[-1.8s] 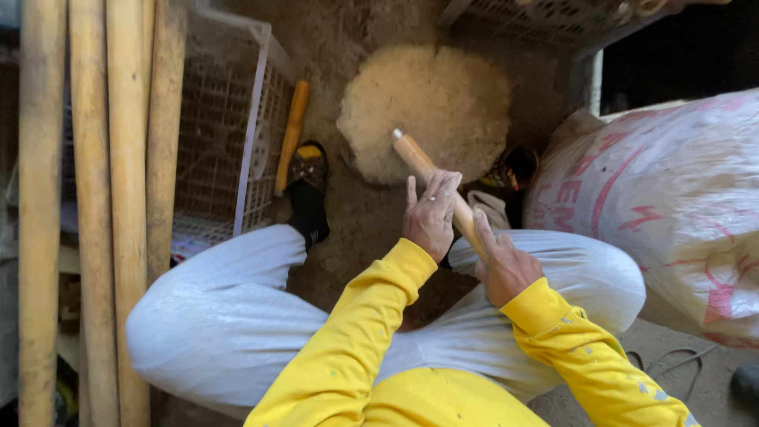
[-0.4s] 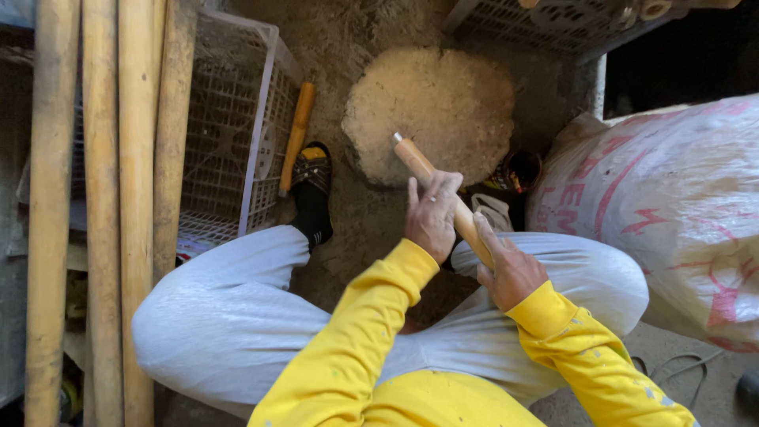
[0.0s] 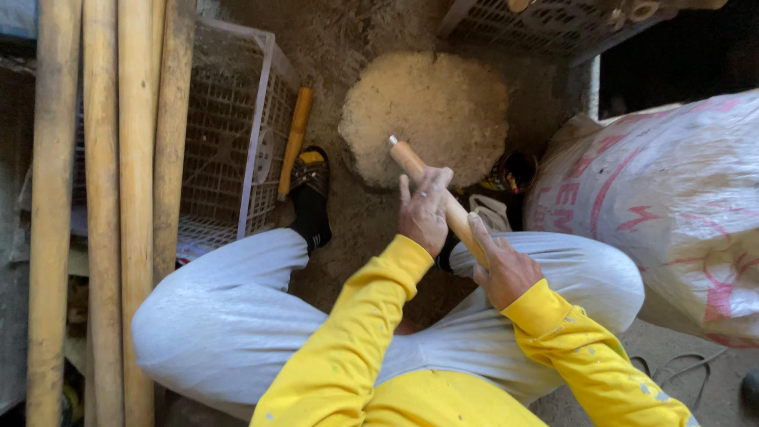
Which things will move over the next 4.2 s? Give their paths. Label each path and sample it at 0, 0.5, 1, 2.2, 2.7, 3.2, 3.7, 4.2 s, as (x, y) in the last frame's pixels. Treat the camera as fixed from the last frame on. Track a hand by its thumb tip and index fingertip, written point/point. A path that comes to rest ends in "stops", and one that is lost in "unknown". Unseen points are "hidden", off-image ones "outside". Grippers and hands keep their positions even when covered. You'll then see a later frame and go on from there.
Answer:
left hand: (430, 180)/(437, 150) (426, 175)/(431, 146) (416, 169)/(421, 140) (421, 163)/(422, 136) (430, 175)/(434, 147) (429, 173)/(434, 145) (421, 163)/(426, 134) (426, 163)/(427, 133)

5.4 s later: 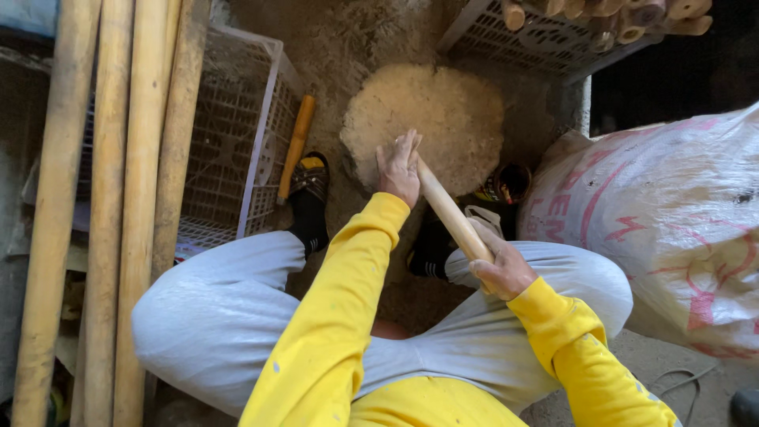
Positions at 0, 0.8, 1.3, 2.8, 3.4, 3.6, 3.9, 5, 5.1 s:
left hand: (422, 164)/(427, 133) (418, 167)/(425, 139) (436, 198)/(442, 171) (416, 170)/(418, 142) (417, 180)/(420, 151) (432, 196)/(436, 170) (428, 189)/(430, 162) (417, 189)/(425, 160) (419, 184)/(425, 153)
right hand: (473, 268)/(468, 221) (472, 270)/(480, 238) (468, 275)/(474, 223) (471, 276)/(475, 226) (467, 277)/(471, 225) stops

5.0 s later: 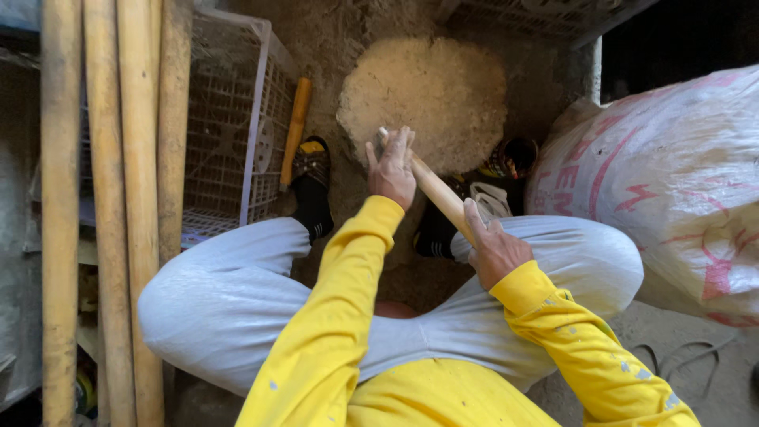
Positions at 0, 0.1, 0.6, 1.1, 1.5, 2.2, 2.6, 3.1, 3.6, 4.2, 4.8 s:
left hand: (416, 168)/(422, 137) (417, 162)/(422, 130) (407, 134)/(406, 104) (415, 166)/(417, 136) (408, 164)/(407, 129) (414, 157)/(411, 130) (406, 160)/(406, 128) (413, 167)/(415, 135) (431, 170)/(435, 139) (423, 178)/(431, 149) (425, 172)/(429, 145)
right hand: (474, 254)/(472, 200) (474, 253)/(472, 199) (474, 252)/(480, 214) (472, 256)/(472, 200) (472, 255)/(471, 200) (474, 256)/(471, 201) (473, 255)/(471, 201) (473, 255)/(471, 201) (472, 254)/(470, 201) (472, 254)/(478, 214) (471, 256)/(472, 205)

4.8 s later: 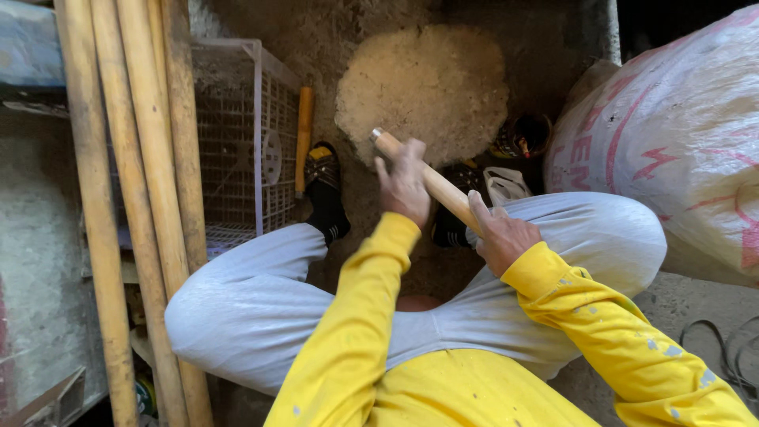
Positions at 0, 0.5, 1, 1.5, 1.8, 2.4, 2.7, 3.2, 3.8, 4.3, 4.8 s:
left hand: (422, 164)/(423, 137) (409, 157)/(406, 128) (419, 169)/(416, 142) (433, 168)/(432, 139) (399, 131)/(395, 104) (414, 163)/(414, 138) (407, 159)/(405, 132) (413, 163)/(414, 134) (410, 166)/(406, 142) (409, 154)/(402, 129) (414, 155)/(414, 130)
right hand: (481, 243)/(475, 192) (481, 238)/(475, 192) (485, 232)/(475, 189) (486, 232)/(474, 190) (485, 238)/(485, 205) (484, 236)/(476, 192) stops

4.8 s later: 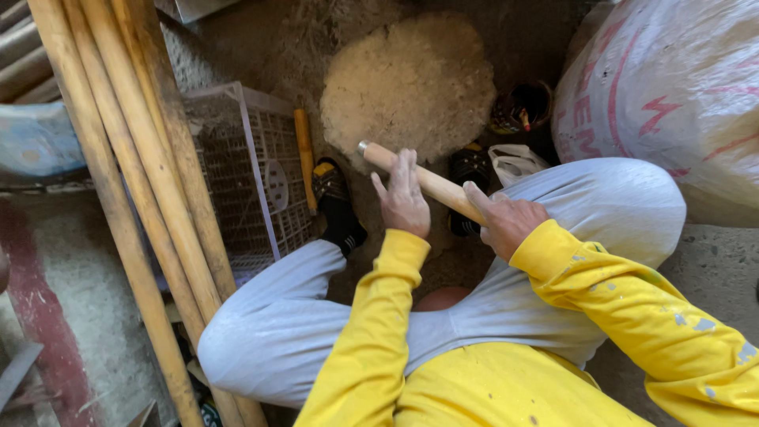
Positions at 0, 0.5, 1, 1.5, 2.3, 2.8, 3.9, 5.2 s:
left hand: (402, 158)/(397, 133) (398, 157)/(387, 132) (405, 158)/(399, 131) (390, 150)/(382, 123) (397, 157)/(389, 128) (372, 135)/(362, 106) (400, 150)/(393, 124) (412, 161)/(408, 129)
right hand: (485, 232)/(470, 184) (482, 233)/(471, 182) (478, 228)/(469, 181) (478, 225)/(470, 180) (469, 225)/(462, 193) (472, 221)/(465, 186) (468, 212)/(458, 186) (480, 224)/(469, 177)

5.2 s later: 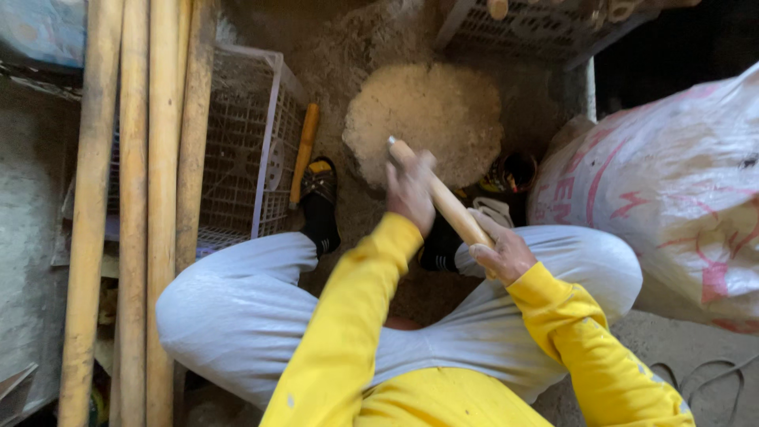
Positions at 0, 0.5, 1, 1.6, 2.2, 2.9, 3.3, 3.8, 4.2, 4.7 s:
left hand: (436, 178)/(443, 148) (437, 182)/(442, 158) (431, 177)/(433, 151) (413, 156)/(415, 127) (429, 177)/(439, 153) (425, 161)/(428, 130) (423, 144)/(427, 117) (448, 182)/(458, 149) (448, 188)/(453, 164) (435, 186)/(446, 160)
right hand: (472, 253)/(471, 210) (474, 249)/(467, 213) (469, 252)/(472, 209) (468, 253)/(469, 210) (472, 255)/(474, 207) (478, 247)/(471, 209) (484, 241)/(472, 211) (477, 251)/(481, 205) (482, 249)/(476, 211) (483, 247)/(470, 214)

